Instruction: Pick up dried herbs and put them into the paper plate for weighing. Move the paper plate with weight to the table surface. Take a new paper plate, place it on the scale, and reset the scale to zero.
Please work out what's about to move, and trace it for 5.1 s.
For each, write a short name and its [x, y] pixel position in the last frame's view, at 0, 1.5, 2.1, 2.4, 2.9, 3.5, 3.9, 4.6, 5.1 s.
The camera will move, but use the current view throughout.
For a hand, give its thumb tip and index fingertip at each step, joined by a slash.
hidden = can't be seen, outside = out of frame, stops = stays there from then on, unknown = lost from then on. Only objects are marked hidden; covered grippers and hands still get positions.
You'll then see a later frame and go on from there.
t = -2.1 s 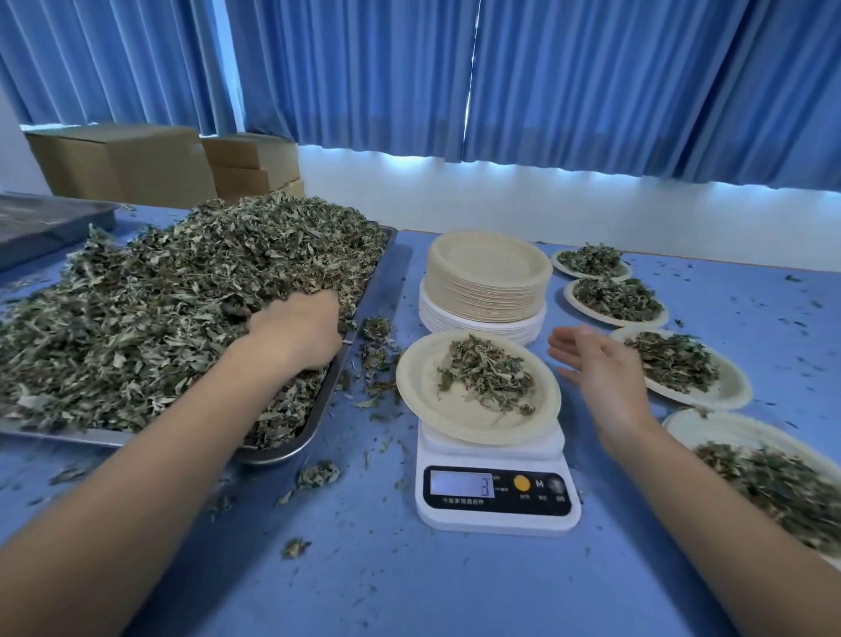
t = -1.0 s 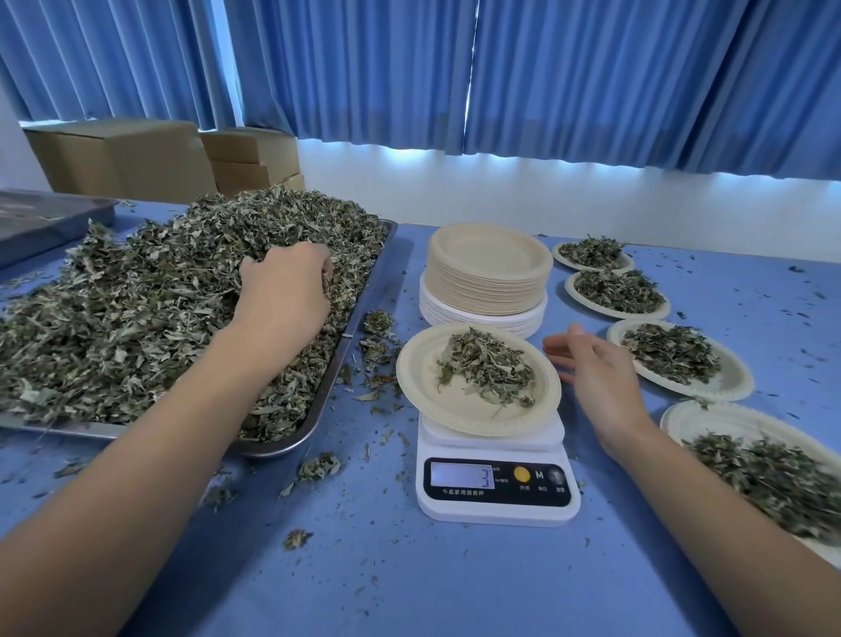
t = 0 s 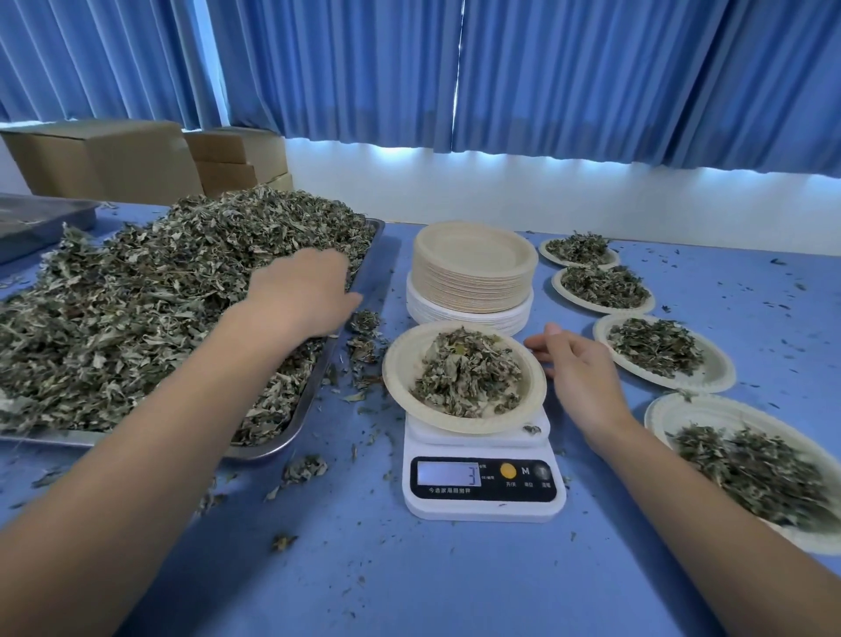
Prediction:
beige paper plate: [464, 378] [475, 378] [671, 307] [707, 256] [675, 263] [662, 253] [655, 255] stops
handful of dried herbs: [463, 368] [463, 368] [672, 300] [711, 252] [677, 261] [670, 252] [654, 252] stops
left hand: [358, 292]/[337, 282] [415, 345]/[400, 351] [606, 280]/[601, 292] [638, 244]/[657, 247] [641, 255]/[647, 257] [640, 247]/[646, 254] [634, 185]/[636, 203] [408, 274]/[405, 251] [446, 272]/[449, 276]
right hand: [550, 322]/[523, 345] [528, 356]/[530, 367] [738, 310]/[734, 320] [753, 280]/[748, 285] [695, 282]/[704, 283] [693, 265]/[701, 257] [644, 206]/[642, 211] [465, 280]/[464, 276] [467, 269]/[467, 262]

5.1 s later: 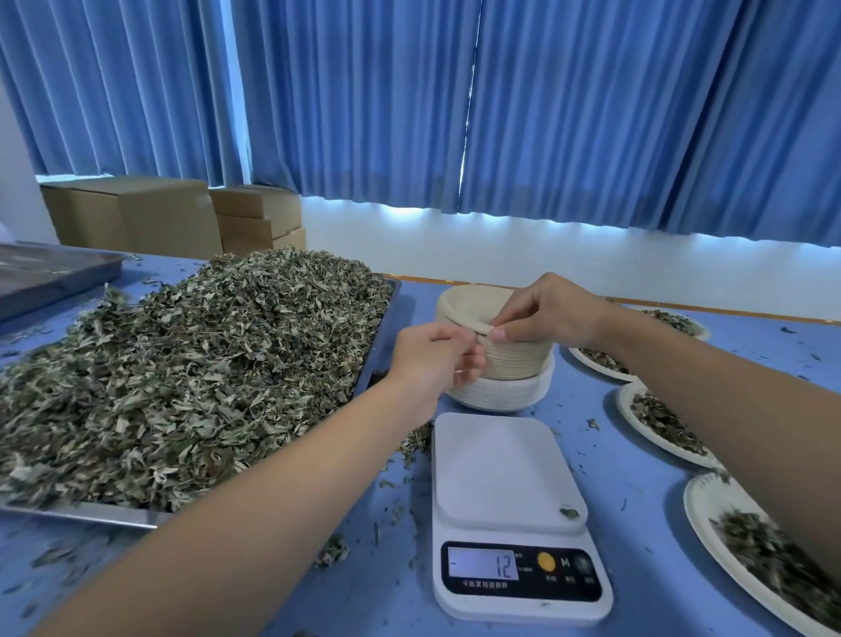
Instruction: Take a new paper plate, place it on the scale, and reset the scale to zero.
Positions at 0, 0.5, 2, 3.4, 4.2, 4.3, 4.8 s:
beige paper plate: [491, 313] [493, 308] [496, 305] [504, 456] stops
left hand: [470, 339]/[473, 343] [479, 333]/[480, 333] [482, 325]/[484, 323] [402, 325]/[410, 322] [311, 365]/[295, 334] [305, 364]/[298, 338] [303, 355]/[311, 348]
right hand: [490, 337]/[491, 329] [490, 328]/[488, 323] [496, 319]/[489, 318] [512, 523]/[498, 513] [595, 396]/[568, 405] [591, 396]/[562, 407] [579, 394]/[551, 412]

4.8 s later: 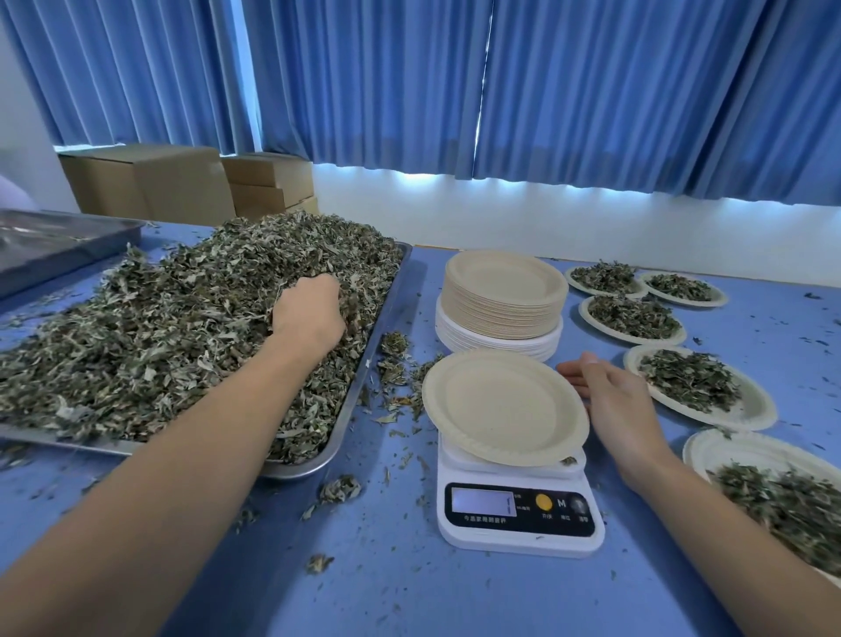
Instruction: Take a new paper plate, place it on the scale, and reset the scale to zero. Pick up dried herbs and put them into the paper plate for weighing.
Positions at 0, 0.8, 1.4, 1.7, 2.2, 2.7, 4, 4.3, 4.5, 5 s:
beige paper plate: [505, 407] [505, 407] [505, 407] [505, 407] [505, 407] [505, 407] [505, 407] [502, 411] [555, 381] [759, 335]
handful of dried herbs: hidden [341, 250] [442, 262] [502, 342] [501, 389] [501, 389] [501, 389] [500, 395] [550, 366] [757, 327]
left hand: [317, 314]/[324, 308] [343, 263]/[346, 241] [443, 258]/[439, 246] [533, 351]/[521, 335] [410, 337]/[414, 324] [415, 358]/[423, 344] [475, 307]/[451, 311] [450, 376]/[433, 378] [489, 342]/[478, 344] [679, 302]/[683, 304]
right hand: [585, 353]/[557, 370] [588, 350]/[557, 371] [588, 352]/[555, 373] [584, 354]/[552, 373] [584, 355]/[553, 375] [583, 353]/[551, 377] [580, 349]/[561, 370] [561, 386]/[559, 387] [620, 353]/[615, 357] [821, 339]/[820, 344]

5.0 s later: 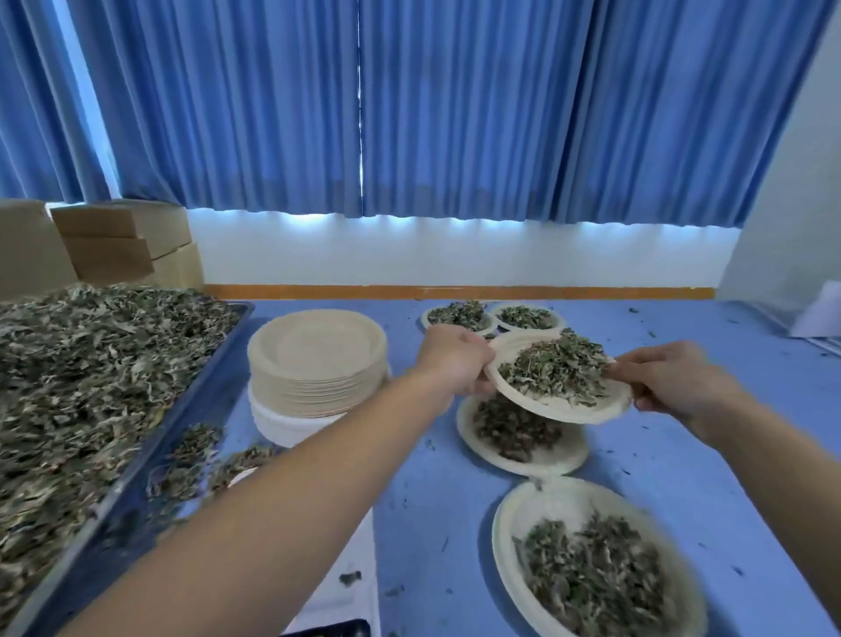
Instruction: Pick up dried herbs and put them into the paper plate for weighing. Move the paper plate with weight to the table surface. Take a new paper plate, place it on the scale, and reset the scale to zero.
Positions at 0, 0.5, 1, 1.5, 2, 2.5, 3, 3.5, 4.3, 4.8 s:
beige paper plate: [557, 376] [574, 356] [565, 356] stops
beige paper plate: [318, 344] [318, 344] [318, 344] [318, 344] [318, 344] [318, 344] [310, 338] [303, 321] [295, 334] [293, 335]
handful of dried herbs: [557, 366] [575, 351] [566, 350] stops
left hand: [488, 351]/[489, 354] [527, 335]/[531, 330] [519, 330]/[528, 326] [379, 286]/[407, 288] [239, 382]/[240, 379] [272, 380]/[283, 379] [272, 381]/[282, 377] [274, 374]/[275, 376] [262, 353]/[271, 350] [263, 354]/[275, 350]
right hand: [609, 371]/[610, 375] [605, 360]/[625, 365] [607, 344]/[618, 347] [391, 304]/[394, 312] [290, 382]/[290, 377] [288, 372]/[288, 365] [284, 372]/[285, 366] [280, 327]/[277, 325] [276, 346]/[272, 345] [273, 354]/[265, 351]

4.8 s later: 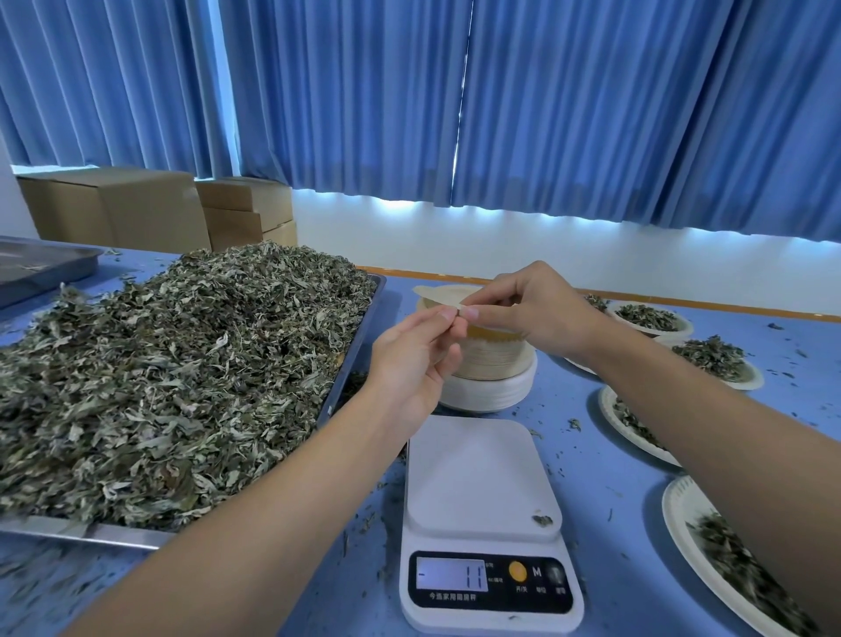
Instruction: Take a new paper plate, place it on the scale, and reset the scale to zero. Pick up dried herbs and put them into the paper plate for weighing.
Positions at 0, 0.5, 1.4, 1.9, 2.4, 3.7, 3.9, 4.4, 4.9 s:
beige paper plate: [473, 301] [473, 296] [478, 466] stops
handful of dried herbs: hidden hidden hidden hidden [301, 320] [320, 302] [332, 295] [471, 371] [476, 446]
left hand: [454, 314]/[461, 312] [448, 312]/[461, 328] [382, 360]/[368, 415] [306, 378]/[275, 341] [279, 330]/[295, 312] [308, 318]/[318, 298] [329, 306]/[336, 289] [480, 371]/[477, 359] [443, 392]/[447, 375]
right hand: [464, 314]/[458, 311] [474, 317]/[467, 321] [570, 408]/[562, 434] [566, 425]/[548, 425] [559, 425]/[546, 436] [561, 420]/[545, 434] [560, 420]/[546, 435] [562, 421]/[548, 435] [560, 421]/[549, 441]

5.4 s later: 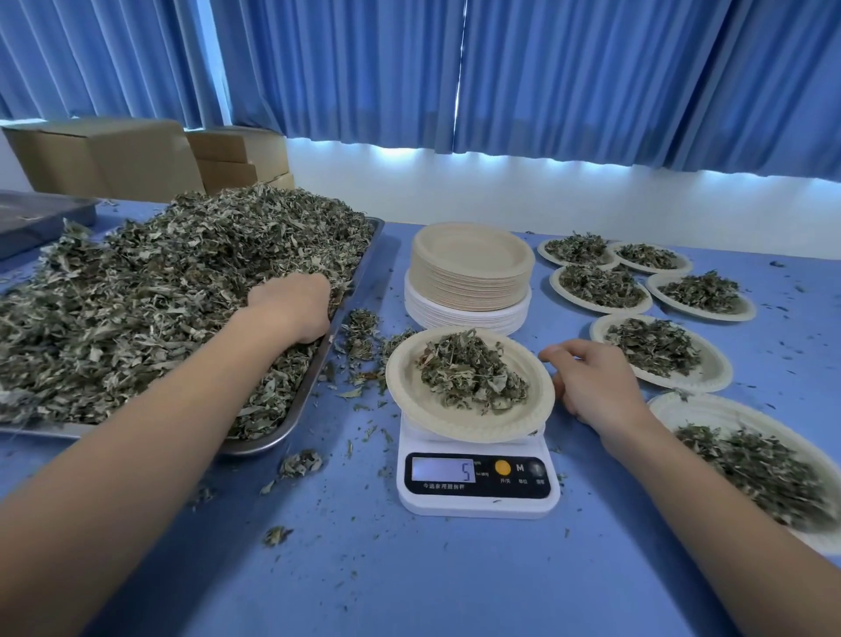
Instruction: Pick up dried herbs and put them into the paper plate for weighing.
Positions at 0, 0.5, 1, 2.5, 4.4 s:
small bunch of dried herbs: hidden [340, 278] [326, 273] [480, 357] [480, 357]
left hand: [310, 313]/[310, 304] [321, 283]/[325, 283] [307, 278]/[311, 271] [304, 313]/[323, 308] unknown

